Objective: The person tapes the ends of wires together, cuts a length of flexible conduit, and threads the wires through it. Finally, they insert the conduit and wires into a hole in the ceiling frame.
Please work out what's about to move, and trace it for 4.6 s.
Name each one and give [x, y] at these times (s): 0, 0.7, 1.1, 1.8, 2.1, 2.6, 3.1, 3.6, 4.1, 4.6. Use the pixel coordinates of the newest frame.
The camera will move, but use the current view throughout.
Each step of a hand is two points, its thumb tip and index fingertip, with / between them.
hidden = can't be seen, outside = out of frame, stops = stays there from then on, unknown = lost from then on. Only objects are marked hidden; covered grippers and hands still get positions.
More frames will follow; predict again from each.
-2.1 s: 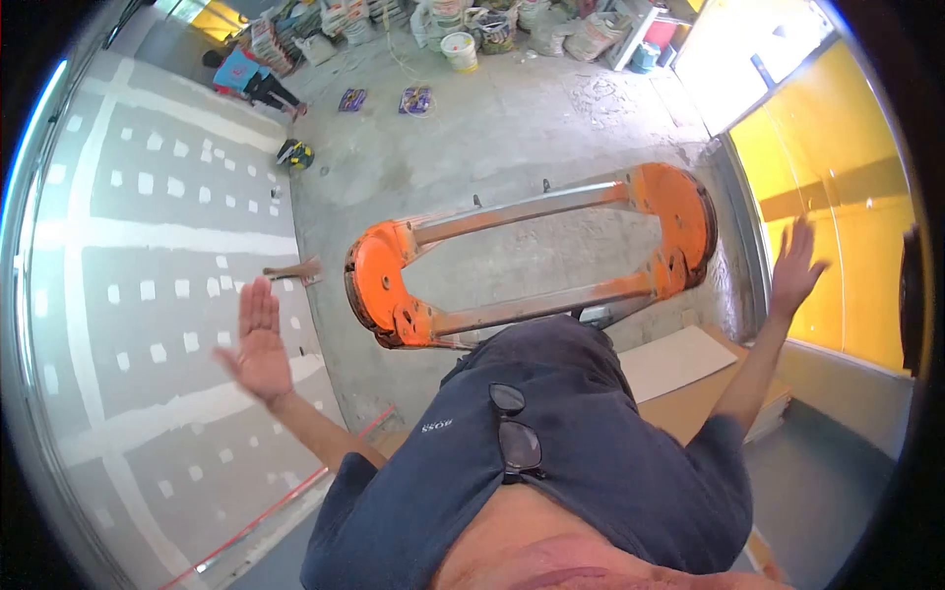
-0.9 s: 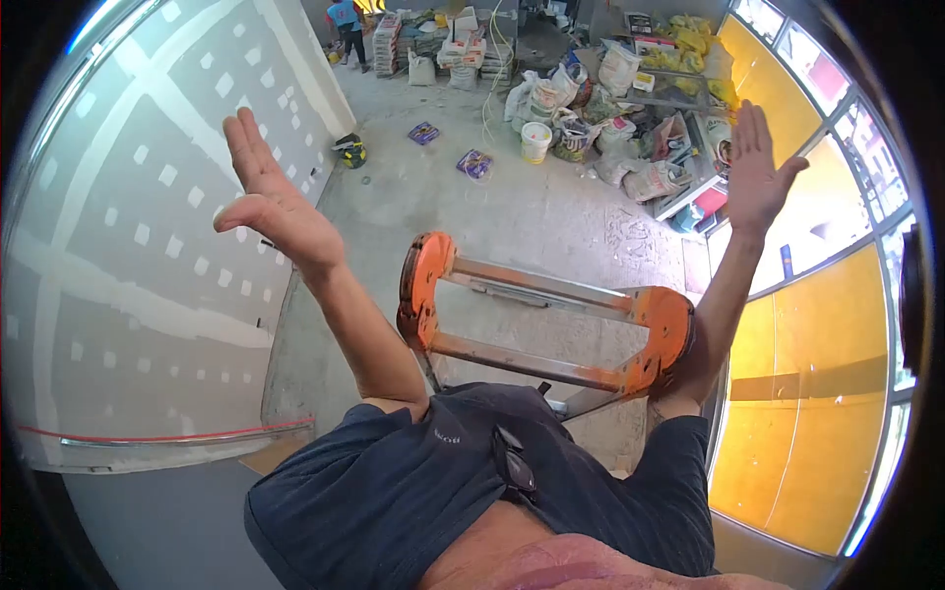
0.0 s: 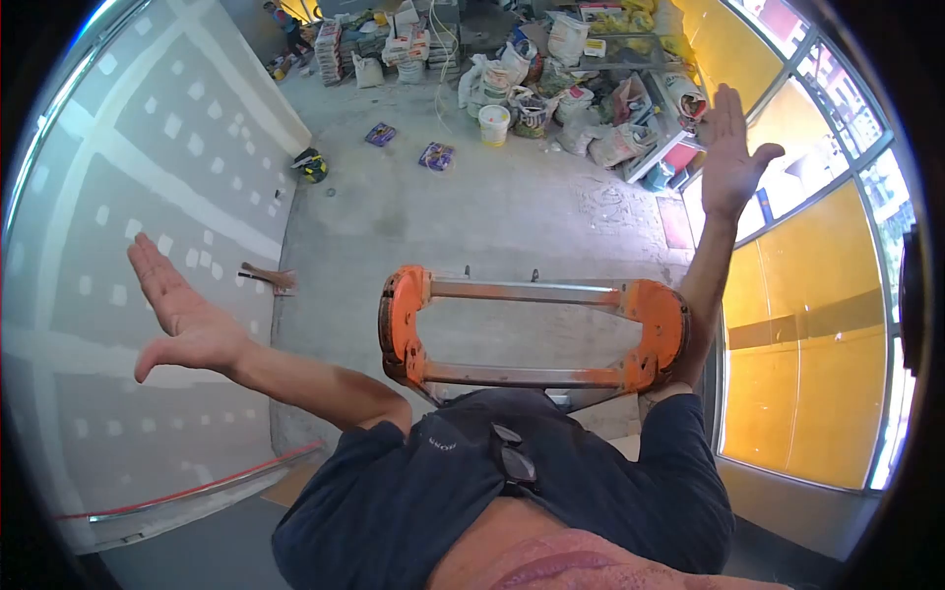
red-handled pliers: hidden hidden hidden hidden hidden hidden hidden hidden [551, 430] [542, 452]
left hand: [139, 382]/[133, 241] [94, 353]/[96, 250] [92, 369]/[85, 271] [397, 317]/[393, 267] [458, 317]/[425, 271] [452, 314]/[422, 272] [449, 316]/[422, 278] [440, 287]/[425, 265] [431, 272]/[422, 263] [435, 271]/[423, 264]
right hand: [787, 154]/[732, 93] [820, 183]/[786, 123] [819, 193]/[788, 134] [717, 314]/[629, 296] [662, 315]/[631, 311] [659, 309]/[627, 300] [658, 305]/[626, 290] [652, 336]/[643, 334] [560, 431]/[541, 439] [551, 451]/[552, 459]

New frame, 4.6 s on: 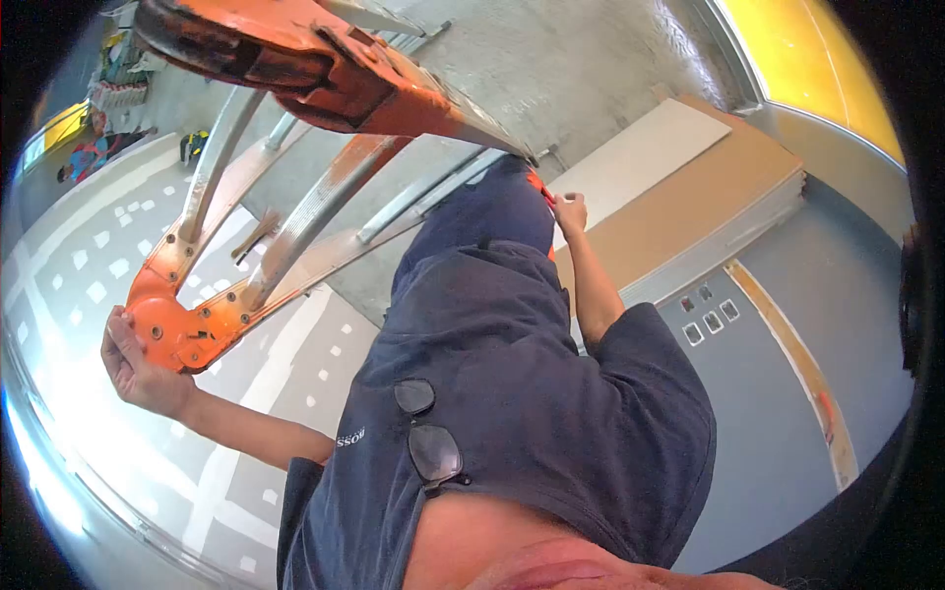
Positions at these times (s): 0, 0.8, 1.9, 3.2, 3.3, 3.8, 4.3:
red-handled pliers: [546, 196] [570, 191] hidden hidden hidden hidden outside
orange-red flexible conduit: hidden hidden [42, 414] [42, 414] [42, 414] [42, 414] outside

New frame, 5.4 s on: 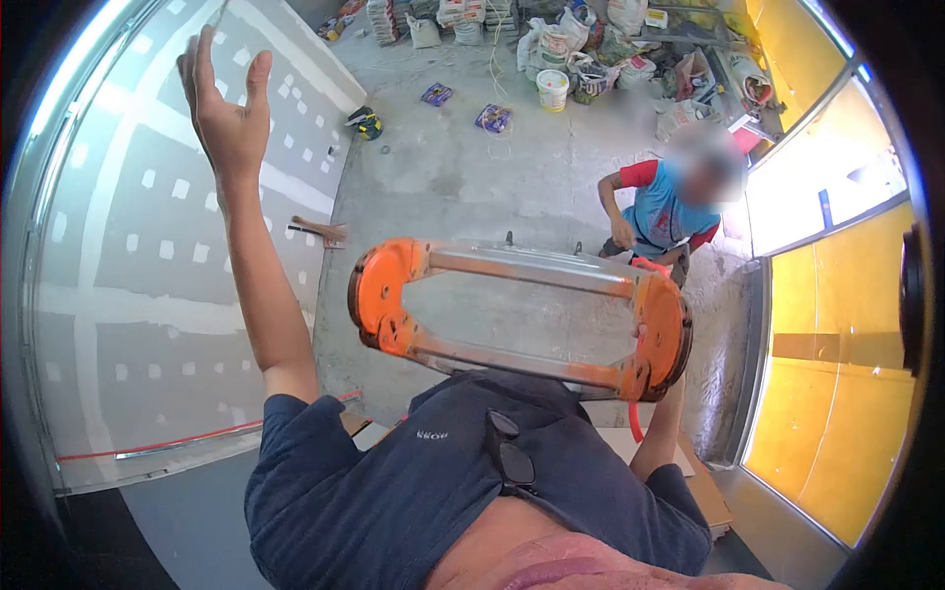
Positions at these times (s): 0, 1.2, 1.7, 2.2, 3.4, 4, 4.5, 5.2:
red-handled pliers: hidden [688, 398] [727, 381] [710, 382] hidden hidden hidden hidden
orange-red flexible conduit: [644, 302] [617, 412] [639, 436] [638, 413] [590, 364] [603, 347] [606, 357] [521, 399]
left hand: [267, 54]/[204, 36] [346, 171]/[310, 160] [376, 170]/[368, 141] [523, 182]/[531, 138] [412, 335]/[432, 317] [406, 339]/[422, 327] [400, 367]/[414, 326] [451, 372]/[455, 350]
right hand: [649, 330]/[650, 319] [650, 403]/[659, 393] [681, 384]/[688, 369] [673, 394]/[681, 367] [655, 378]/[645, 353] [634, 377]/[632, 356] [635, 383]/[635, 370] [636, 399]/[615, 374]

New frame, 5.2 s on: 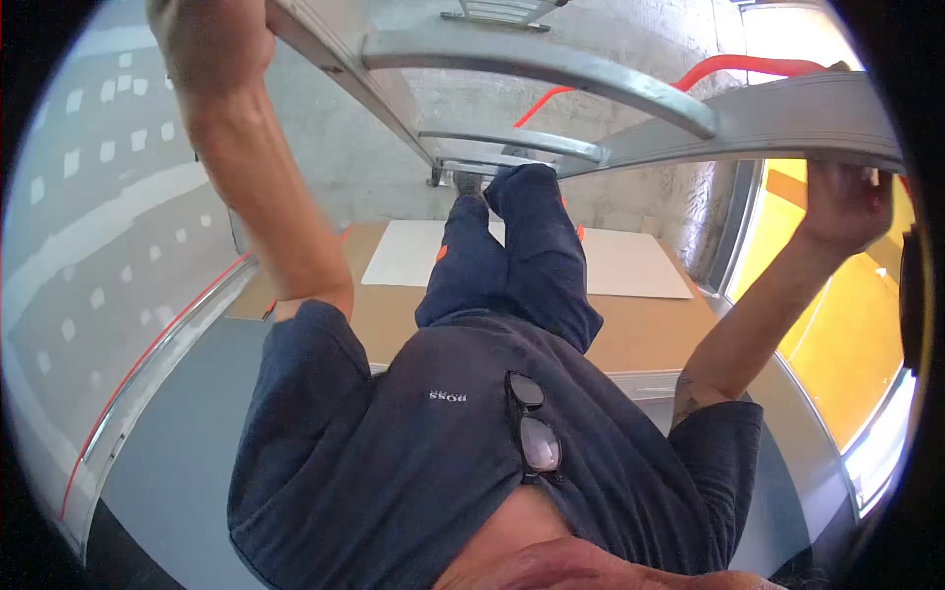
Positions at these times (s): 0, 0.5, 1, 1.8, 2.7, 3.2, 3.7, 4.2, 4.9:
orange-red flexible conduit: [706, 68] [693, 52] [678, 63] [675, 66] [679, 62] [713, 76] [700, 98] [855, 194] hidden

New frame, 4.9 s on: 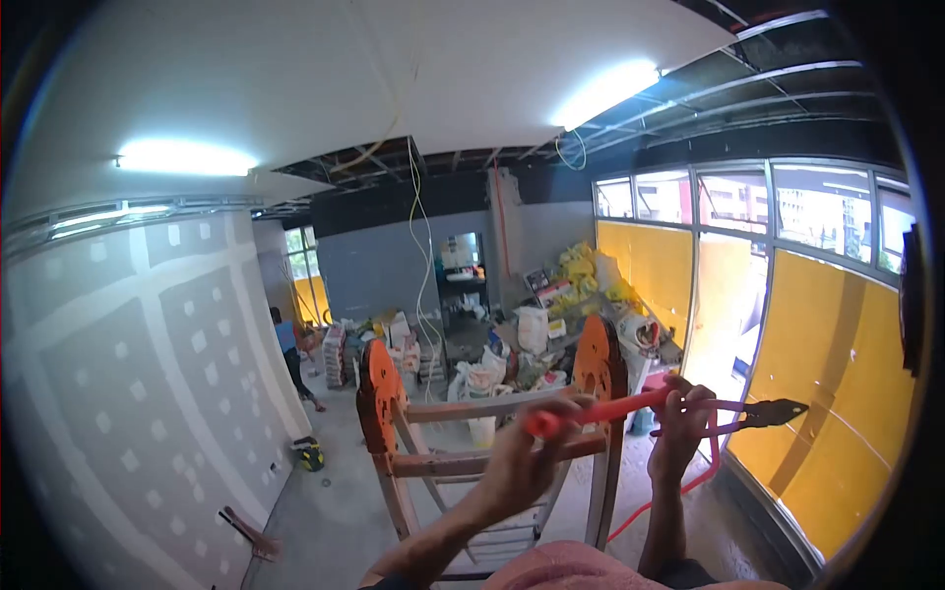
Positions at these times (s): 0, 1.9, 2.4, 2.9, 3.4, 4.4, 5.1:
red-handled pliers: [750, 414] hidden hidden hidden [658, 287] [659, 268] [649, 256]
orange-red flexible conduit: [694, 406] hidden hidden [542, 481] [555, 281] [568, 270] [570, 275]

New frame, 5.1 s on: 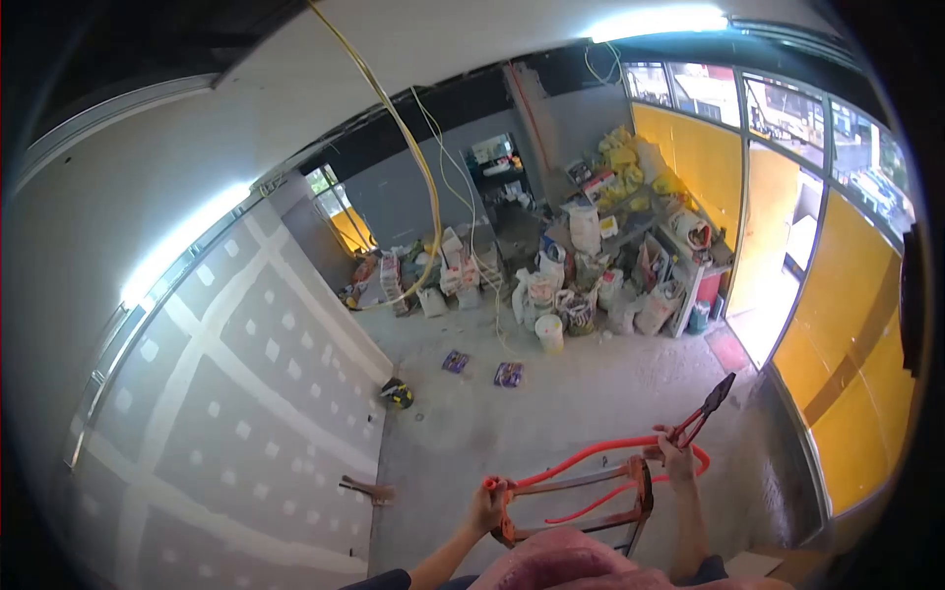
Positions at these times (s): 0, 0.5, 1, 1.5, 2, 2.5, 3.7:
red-handled pliers: [703, 412] [773, 233] hidden hidden hidden hidden hidden
orange-red flexible conduit: [635, 442] [593, 466] [576, 473] [554, 460] [536, 431] hidden [545, 406]
left hand: [502, 482]/[504, 485] [503, 484]/[506, 487] [508, 485]/[507, 485] [480, 452]/[481, 451] [433, 387]/[446, 361] unknown
right hand: [662, 437]/[665, 436] [790, 315]/[772, 280] outside outside outside unknown

